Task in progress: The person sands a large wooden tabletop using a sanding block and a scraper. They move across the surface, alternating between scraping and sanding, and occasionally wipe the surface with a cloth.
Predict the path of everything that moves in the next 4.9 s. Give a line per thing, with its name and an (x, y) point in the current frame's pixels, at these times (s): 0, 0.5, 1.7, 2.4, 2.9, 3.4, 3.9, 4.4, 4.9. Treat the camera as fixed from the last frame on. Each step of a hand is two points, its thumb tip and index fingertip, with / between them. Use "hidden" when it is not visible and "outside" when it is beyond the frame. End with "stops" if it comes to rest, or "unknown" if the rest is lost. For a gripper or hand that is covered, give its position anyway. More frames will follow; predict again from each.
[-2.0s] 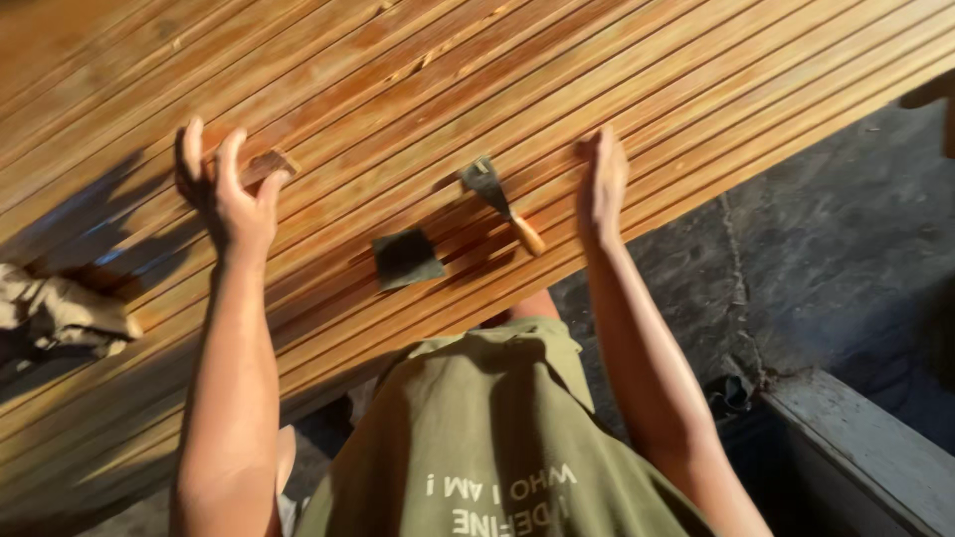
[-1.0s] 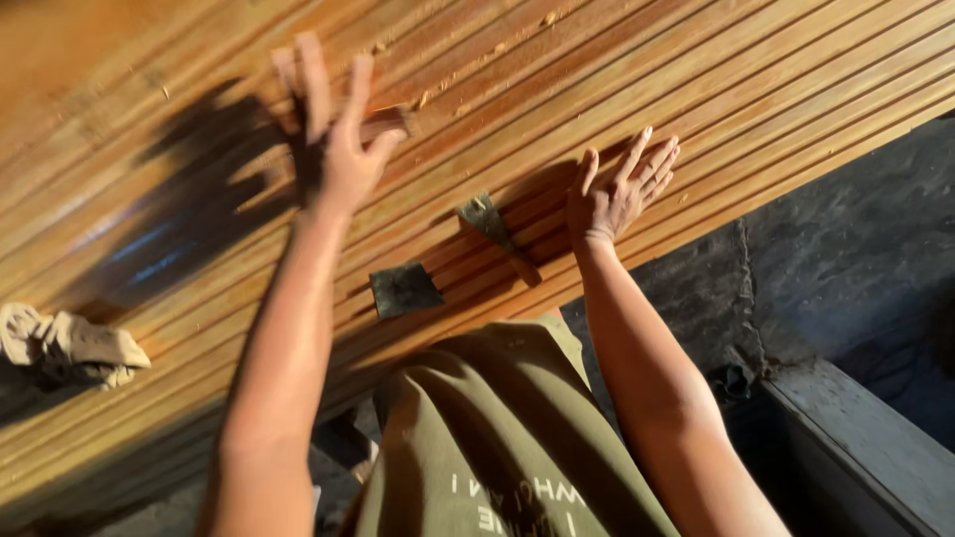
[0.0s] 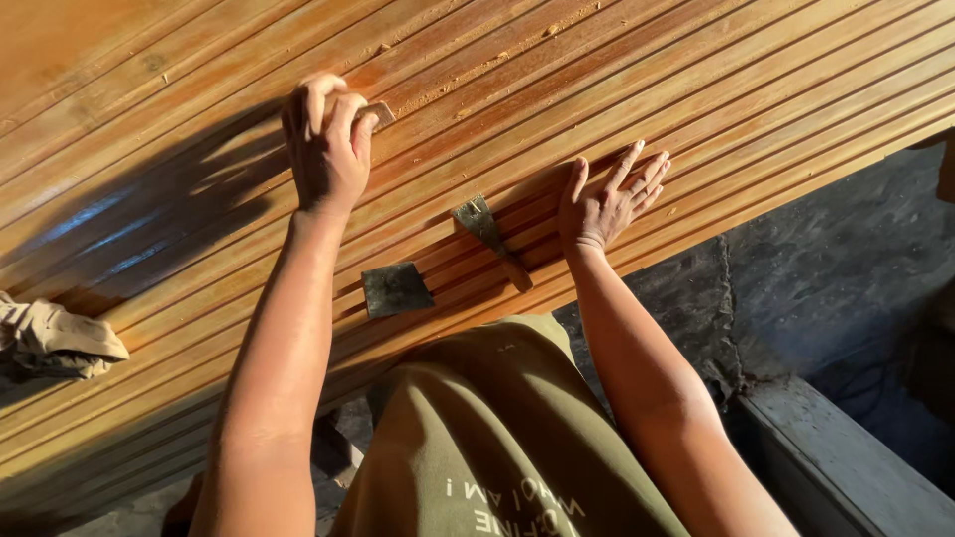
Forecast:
small brown folded sandpaper: (373, 116) (375, 130) (442, 117) hidden hidden (517, 54) (513, 47) (554, 40) (501, 45)
left hand: (366, 119)/(350, 116) (411, 130)/(376, 128) (449, 97)/(436, 52) unknown

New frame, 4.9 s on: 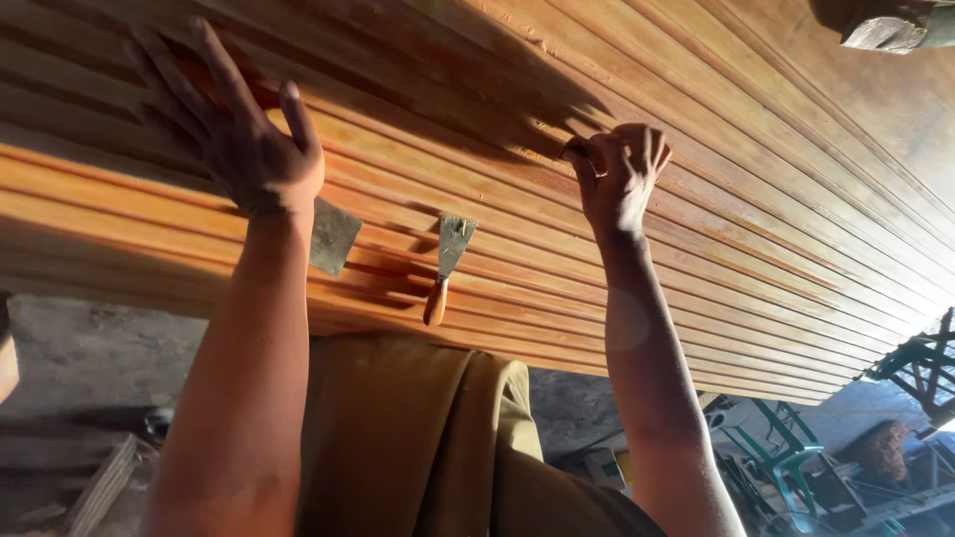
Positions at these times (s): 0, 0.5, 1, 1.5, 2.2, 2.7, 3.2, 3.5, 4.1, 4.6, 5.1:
small brown folded sandpaper: (586, 152) (582, 147) (561, 137) (525, 106) (608, 161) (633, 188) (641, 182) (524, 111) (571, 129) (511, 89) (504, 103)
left hand: (282, 93)/(197, 33) (286, 94)/(198, 36) (286, 93)/(206, 40) (284, 104)/(202, 44) (276, 95)/(194, 38) (263, 107)/(189, 51) (265, 97)/(187, 44) (269, 94)/(193, 36) (287, 103)/(203, 36) stops
right hand: (570, 155)/(593, 154) (529, 134)/(561, 129) (518, 120)/(553, 102) (510, 112)/(551, 81) (571, 154)/(608, 145) (592, 173)/(635, 159) (592, 165)/(646, 145) (517, 125)/(563, 94) (524, 117)/(575, 86) (508, 106)/(558, 68) (501, 121)/(543, 78)

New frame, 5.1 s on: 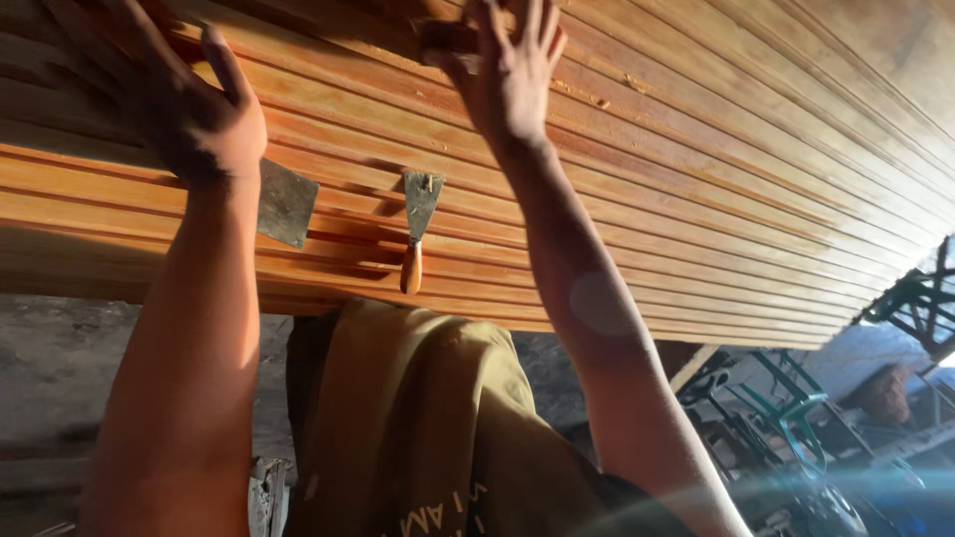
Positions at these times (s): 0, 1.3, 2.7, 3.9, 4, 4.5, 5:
small brown folded sandpaper: (452, 39) (326, 18) (379, 64) (388, 77) (406, 80) (402, 88) (432, 77)
left hand: (210, 53)/outside (209, 66)/outside (372, 76)/(359, 58) (407, 80)/(393, 67) (415, 86)/(401, 71) (417, 92)/(412, 76) (448, 92)/(439, 73)
right hand: (453, 62)/(491, 6) (329, 31)/outside (530, 207)/(569, 209) (525, 201)/(565, 205) (521, 202)/(560, 205) (523, 201)/(562, 205) (525, 202)/(571, 205)

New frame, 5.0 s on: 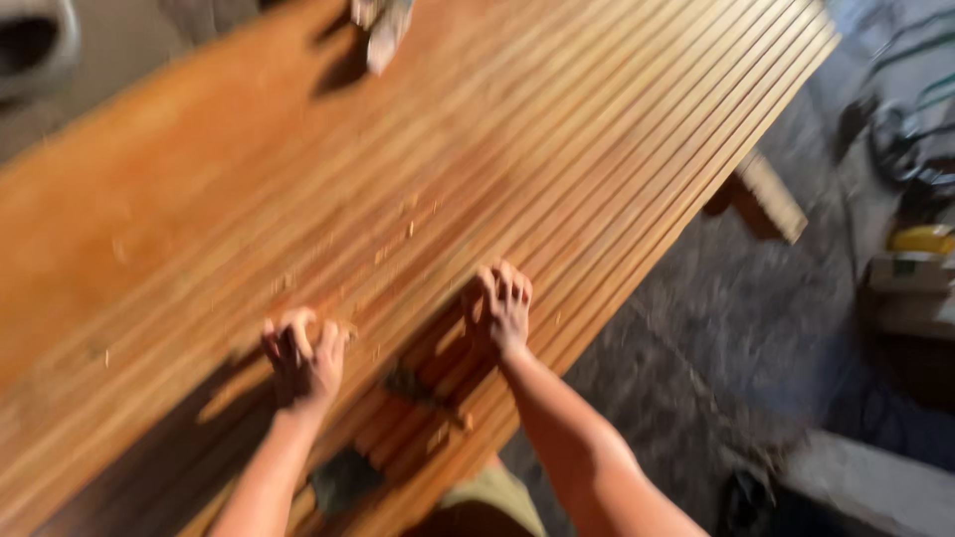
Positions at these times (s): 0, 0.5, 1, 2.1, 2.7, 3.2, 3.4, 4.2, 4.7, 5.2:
small brown folded sandpaper: (337, 331) (344, 333) (354, 327) (338, 344) (356, 309) (338, 425) (335, 496) (335, 461) (333, 495) outside
putty knife with wooden handle: (427, 397) (427, 397) (427, 397) (427, 397) (427, 397) (420, 387) (417, 380) (426, 385) (403, 411) (405, 475)
square metal scraper blade: (346, 483) (346, 483) (346, 483) (346, 483) (346, 483) (356, 465) (337, 454) (350, 460) (327, 481) (323, 517)
left hand: (352, 324)/(337, 325) (356, 325)/(341, 328) (360, 315)/(351, 317) (354, 329)/(343, 329) (358, 304)/(348, 308) (335, 414)/(330, 416) (338, 486)/(329, 484) (355, 470)/(347, 465) (335, 494)/(330, 493) (323, 534)/outside
right hand: (467, 298)/(482, 267) (466, 301)/(480, 274) (465, 300)/(480, 273) (468, 300)/(483, 272) (461, 293)/(479, 266) (432, 416)/(455, 368) (440, 500)/(464, 452) (448, 410)/(463, 373) (422, 420)/(416, 402) (432, 469)/(412, 452)

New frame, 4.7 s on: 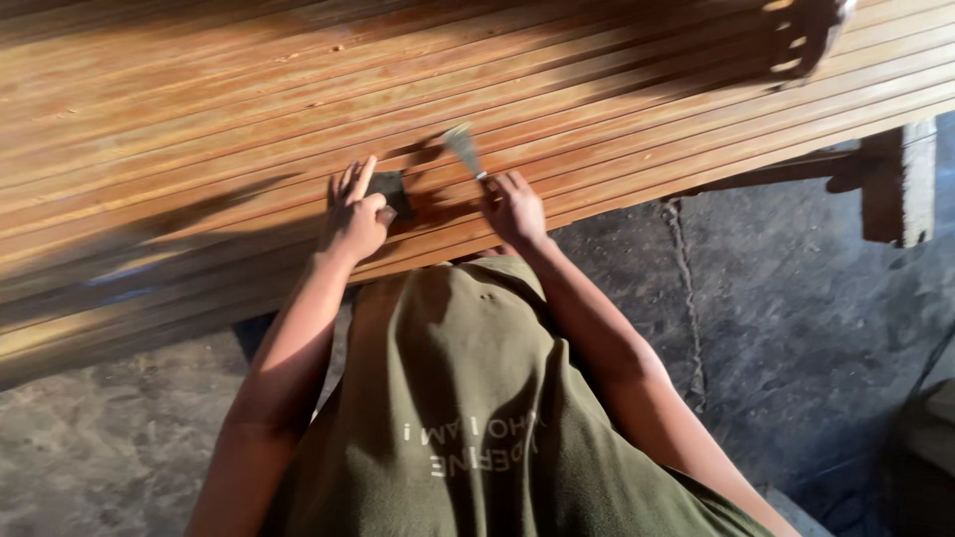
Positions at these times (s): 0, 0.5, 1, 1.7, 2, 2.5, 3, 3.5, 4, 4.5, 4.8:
small brown folded sandpaper: (382, 215) (360, 240) (440, 214) (491, 190) (535, 178) (522, 181) (553, 175) (595, 158) (603, 154) (610, 151) (498, 181)
putty knife with wooden handle: (476, 169) (451, 219) (471, 229) stops
square metal scraper blade: (386, 194) (376, 216) (399, 224) stops
left hand: (384, 215)/(380, 212) (362, 237)/(353, 243) (436, 199)/(431, 203) (506, 191)/(495, 184) (533, 183)/(526, 179) (545, 179)/(535, 173) (573, 168)/(567, 167) (605, 159)/(600, 154) unknown
right hand: (483, 195)/(487, 177) (469, 240)/(461, 216) (586, 191)/(608, 181) (632, 183)/(666, 216) stops

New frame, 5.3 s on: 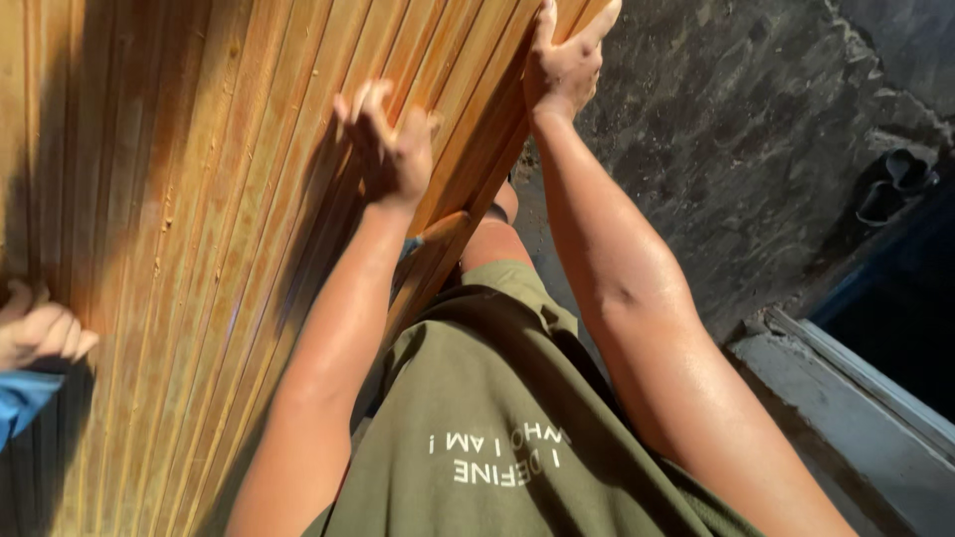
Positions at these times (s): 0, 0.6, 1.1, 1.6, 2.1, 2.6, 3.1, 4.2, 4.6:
small brown folded sandpaper: (427, 122) (424, 120) (400, 103) (411, 109) (410, 117) (398, 146) (422, 90) outside outside
left hand: (426, 122)/(411, 137) (433, 95)/(427, 104) (404, 91)/(391, 107) (413, 123)/(397, 128) (414, 114)/(410, 118) (407, 114)/(396, 132) (436, 83)/(420, 86) outside outside

